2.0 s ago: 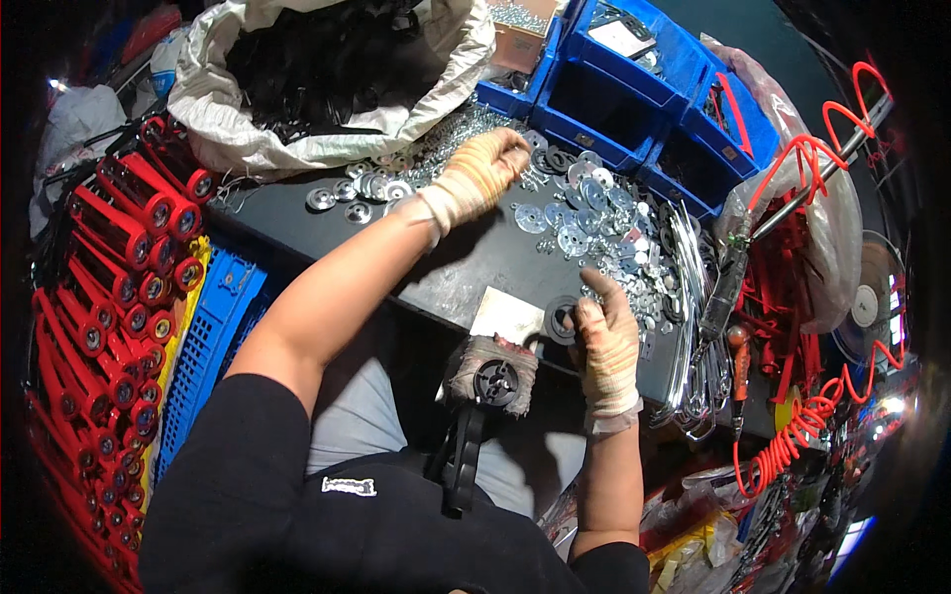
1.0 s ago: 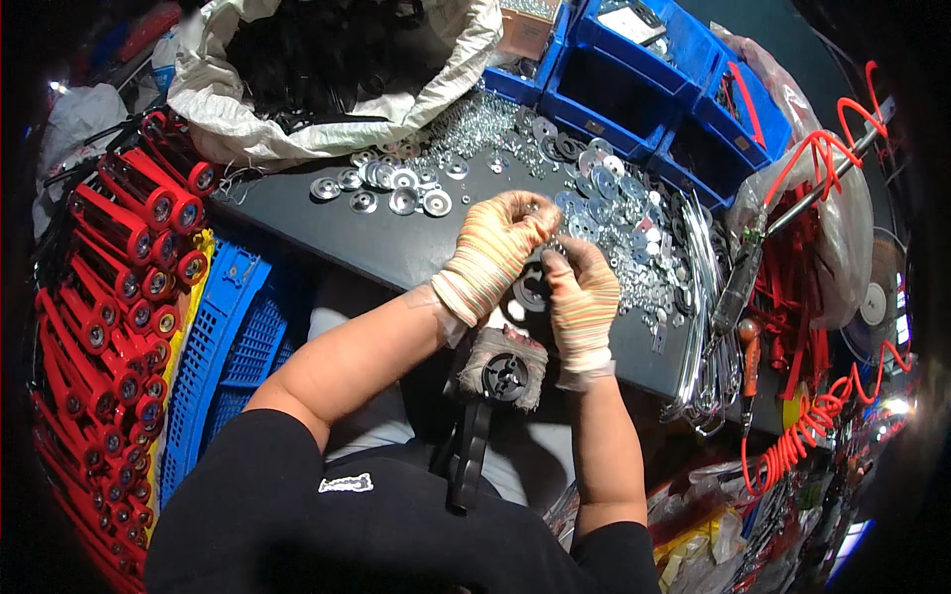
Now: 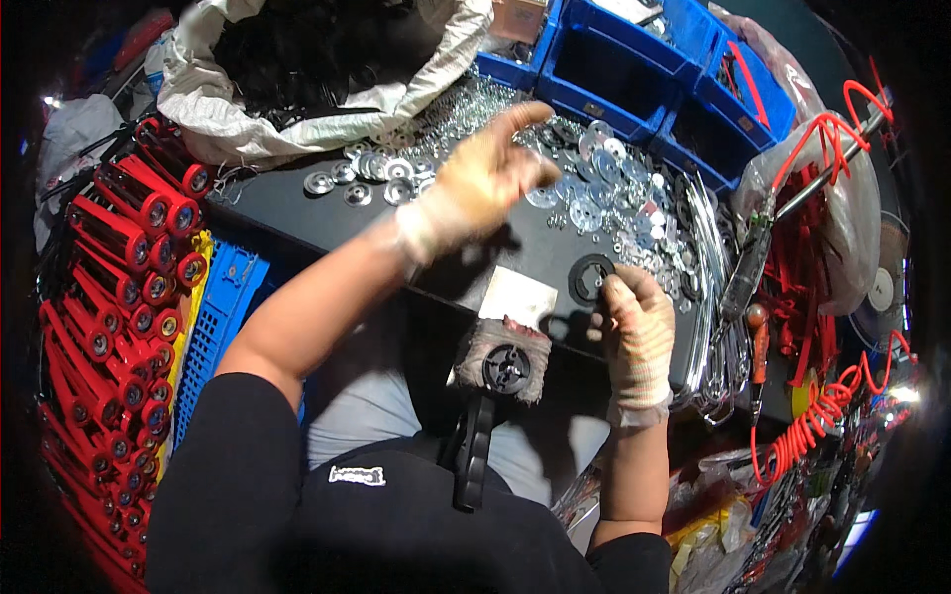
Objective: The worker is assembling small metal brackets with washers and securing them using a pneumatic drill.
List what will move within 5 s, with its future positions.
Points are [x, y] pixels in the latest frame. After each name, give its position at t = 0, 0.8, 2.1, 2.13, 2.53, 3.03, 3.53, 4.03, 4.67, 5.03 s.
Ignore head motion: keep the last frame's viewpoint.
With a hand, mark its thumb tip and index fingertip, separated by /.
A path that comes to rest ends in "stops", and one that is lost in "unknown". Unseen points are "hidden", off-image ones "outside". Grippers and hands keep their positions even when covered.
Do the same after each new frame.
red metal caulking gun frame: hidden hidden hidden hidden [776, 339] [668, 338] [677, 340] [682, 376] stops
orange pneumatic drill: [758, 339] [758, 339] [758, 339] [758, 339] [758, 339] [758, 339] [758, 339] [772, 328] [787, 315] [700, 364]
black plastic ring washer: [591, 279] [576, 318] [497, 376] [483, 379] [505, 371] hidden hidden hidden hidden hidden
left hand: [538, 178]/[545, 151] [525, 259]/[552, 230] [504, 396]/[514, 352] [498, 395]/[508, 350] [510, 429]/[510, 258] [544, 407]/[539, 351] [530, 401]/[529, 319] [508, 219]/[524, 192] [536, 195]/[547, 213] [546, 218]/[569, 235]
right hand: [614, 278]/[611, 272] [596, 321]/[593, 319] [782, 252]/[778, 262] [788, 252]/[780, 258] [749, 389]/[729, 331] [594, 205]/[613, 202] [530, 355]/[536, 334] [753, 341]/[767, 321] [775, 332]/[779, 327] [678, 406]/[653, 360]

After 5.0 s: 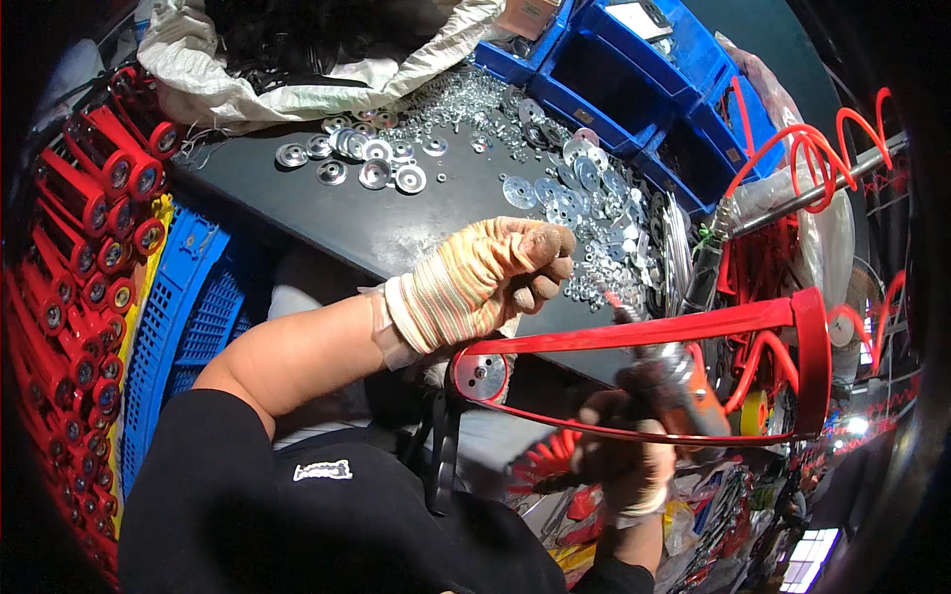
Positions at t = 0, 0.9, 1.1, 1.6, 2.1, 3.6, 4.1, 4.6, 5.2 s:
black plastic caulking gun handle: [446, 423] [446, 423] [446, 423] [446, 423] [446, 423] [446, 423] [420, 454] [298, 395] [383, 379]
red metal caulking gun frame: [646, 379] [646, 379] [666, 394] [678, 395] [679, 411] [718, 416] [734, 354] [263, 153] [423, 109]
orange pneumatic drill: [676, 386] [668, 425] [635, 425] [659, 407] [707, 389] [680, 434] [762, 372] [710, 373] [710, 373]
hooked steel plunger rod: hidden hidden hidden hidden hidden hidden hidden [509, 367] [524, 397]
perforated silver disc: [480, 373] [480, 373] [480, 373] [480, 373] [480, 373] [480, 373] hidden hidden [493, 324]
left hand: [548, 227]/[563, 245] [479, 318]/[518, 255] [474, 428]/[481, 385] [485, 416]/[505, 386] [501, 178]/[530, 154] [501, 416]/[518, 342] [487, 400]/[504, 340] [275, 317]/[320, 175] [466, 331]/[515, 207]
right hand: [647, 422]/[622, 374] [666, 436]/[629, 410] [642, 449]/[603, 447] [744, 444]/[711, 439] [776, 459]/[756, 444] [667, 471]/[673, 430] [749, 437]/[754, 401] [573, 426]/[572, 402] [507, 436]/[497, 426]

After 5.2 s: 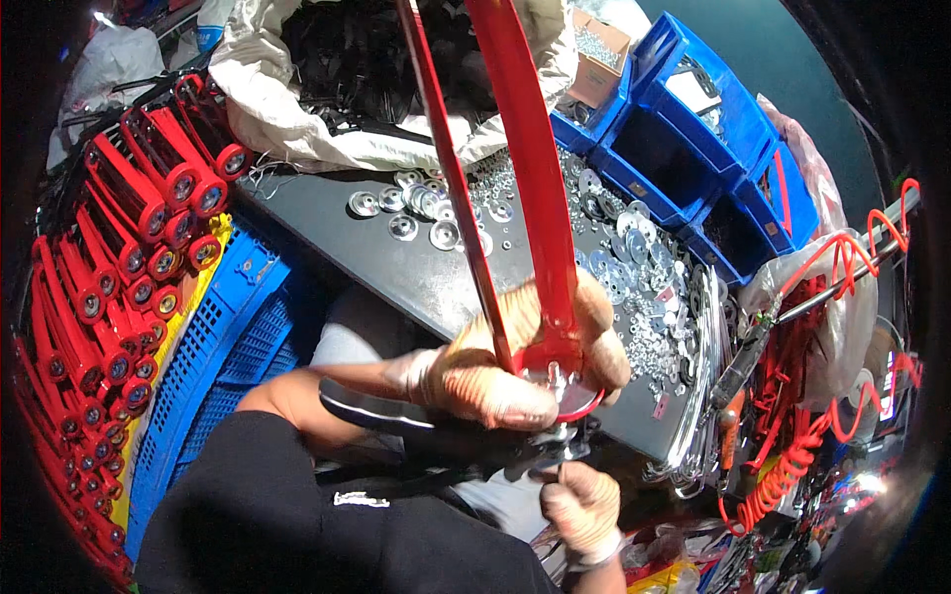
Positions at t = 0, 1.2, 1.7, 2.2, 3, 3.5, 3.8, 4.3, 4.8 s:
black plastic caulking gun handle: [475, 438] [563, 451] [595, 584] hidden hidden hidden hidden hidden hidden
red metal caulking gun frame: [498, 178] [511, 254] [548, 333] [573, 451] [587, 451] [196, 135] [201, 112] stops
black pneumatic screwdriver: [741, 362] [741, 362] [741, 362] [756, 381] [762, 458] [737, 332] [749, 349] stops
hooked steel plunger rod: [563, 453] [539, 334] [597, 411] hidden hidden hidden hidden hidden hidden
perforated silver disc: [562, 395] [553, 398] [597, 533] hidden hidden hidden hidden hidden hidden
dished silver plunger washer: hidden [481, 147] [622, 207] [602, 452] hidden hidden hidden hidden hidden
left hand: [547, 404]/[591, 298] [506, 155]/[486, 149] [573, 474]/[660, 353] [565, 479]/[598, 428] [567, 489]/[595, 442] [206, 154]/[227, 103] [377, 120]/[396, 96] [417, 178]/[445, 159] [423, 231]/[419, 179]
right hand: [544, 487]/[535, 477] [561, 495]/[573, 475] [720, 401]/[758, 397] [731, 370]/[746, 357] [786, 484]/[757, 393] [714, 366]/[754, 345] [726, 371]/[763, 364] [664, 320]/[666, 299] [610, 260]/[611, 251]

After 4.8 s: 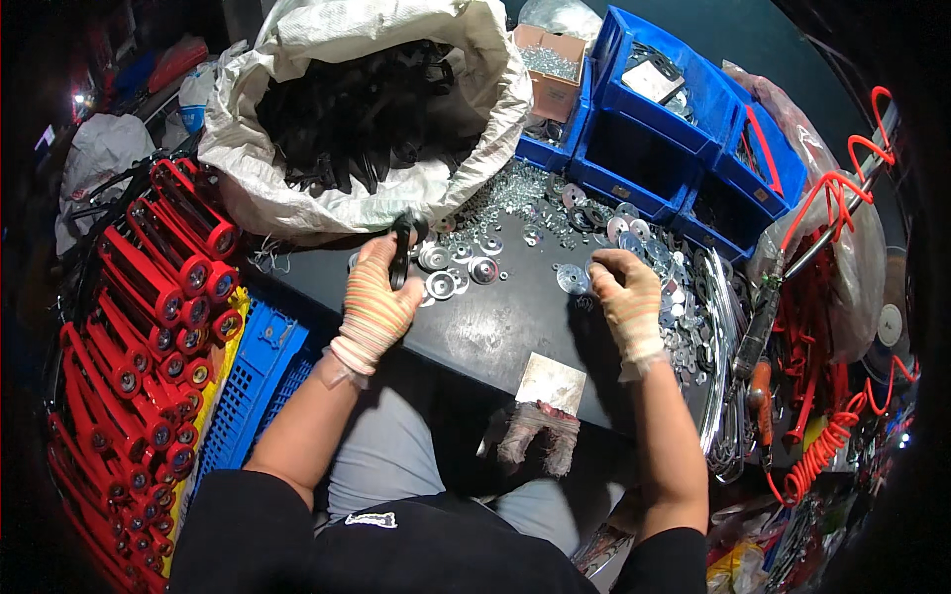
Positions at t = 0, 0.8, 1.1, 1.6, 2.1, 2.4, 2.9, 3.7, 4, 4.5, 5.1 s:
black plastic caulking gun handle: [403, 249] [519, 268] [501, 237] [499, 259] [547, 279] [517, 273] [537, 275] [534, 214] [505, 208] [544, 252] [554, 279]
left hand: [413, 279]/[400, 233] [520, 305]/[518, 284] [514, 259]/[509, 243] [509, 282]/[504, 259] [548, 316]/[548, 291] [519, 308]/[516, 290] [541, 294]/[544, 289] [559, 234]/[542, 213] [521, 233]/[509, 210] [549, 291]/[545, 267] [556, 317]/[554, 298]
right hand: [595, 267]/[595, 258] [595, 312]/[594, 292] [666, 303]/[665, 281] [555, 277]/[552, 268] [569, 313]/[568, 305] [568, 312]/[562, 298] [584, 311]/[595, 266] [596, 288]/[614, 259] [586, 266]/[585, 248] [559, 290]/[567, 294] [573, 312]/[570, 320]

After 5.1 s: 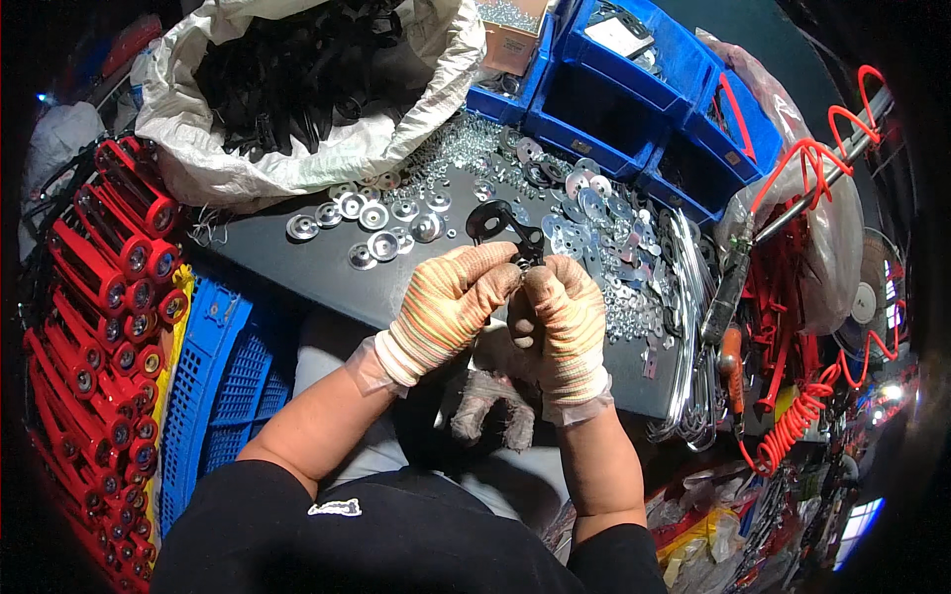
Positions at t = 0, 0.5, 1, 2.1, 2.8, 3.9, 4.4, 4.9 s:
black plastic caulking gun handle: [510, 238] [503, 225] [548, 275] [560, 281] [521, 259] [520, 462] [483, 533] [447, 484]
hooked steel plunger rod: hidden hidden hidden [645, 420] [585, 372] [556, 421] [533, 501] [470, 444]
small metal release plate: hidden [566, 287] [558, 280] [574, 285] [524, 246] hidden hidden hidden
left hand: [513, 279]/[511, 259] [513, 253]/[516, 248] [559, 325]/[565, 292] [571, 334]/[576, 276] [494, 336]/[510, 275] [530, 449]/[566, 406] [517, 524]/[504, 516] [456, 461]/[462, 465]
right hand: [532, 274]/[529, 282] [574, 257]/[582, 233] [558, 300]/[592, 241] [648, 418]/[655, 385] [611, 443]/[608, 417] [621, 375]/[615, 342] [508, 538]/[526, 462] [443, 555]/[447, 516]

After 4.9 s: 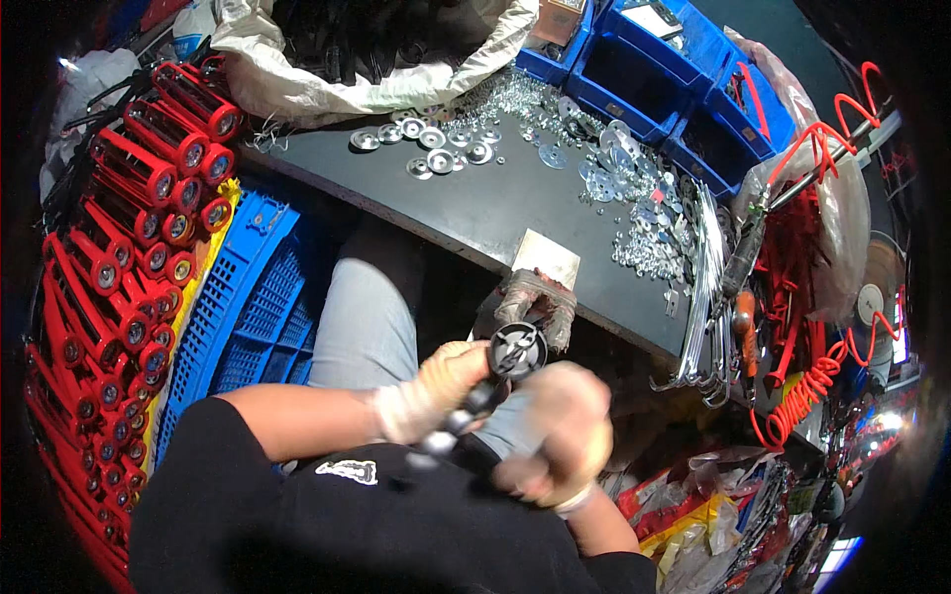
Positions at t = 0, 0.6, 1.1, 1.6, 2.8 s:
black plastic caulking gun handle: [493, 379] [525, 349] stops
black plastic ring washer: hidden hidden [623, 158] [587, 136] [527, 326]
left hand: [501, 365]/[503, 375] [499, 146]/[503, 139] [573, 147]/[592, 128] [556, 119]/[565, 107] [535, 356]/[551, 312]
right hand: [486, 449]/[496, 402] [587, 174]/[577, 169] [631, 151]/[622, 158] [581, 141]/[589, 139] [759, 306]/[768, 300]

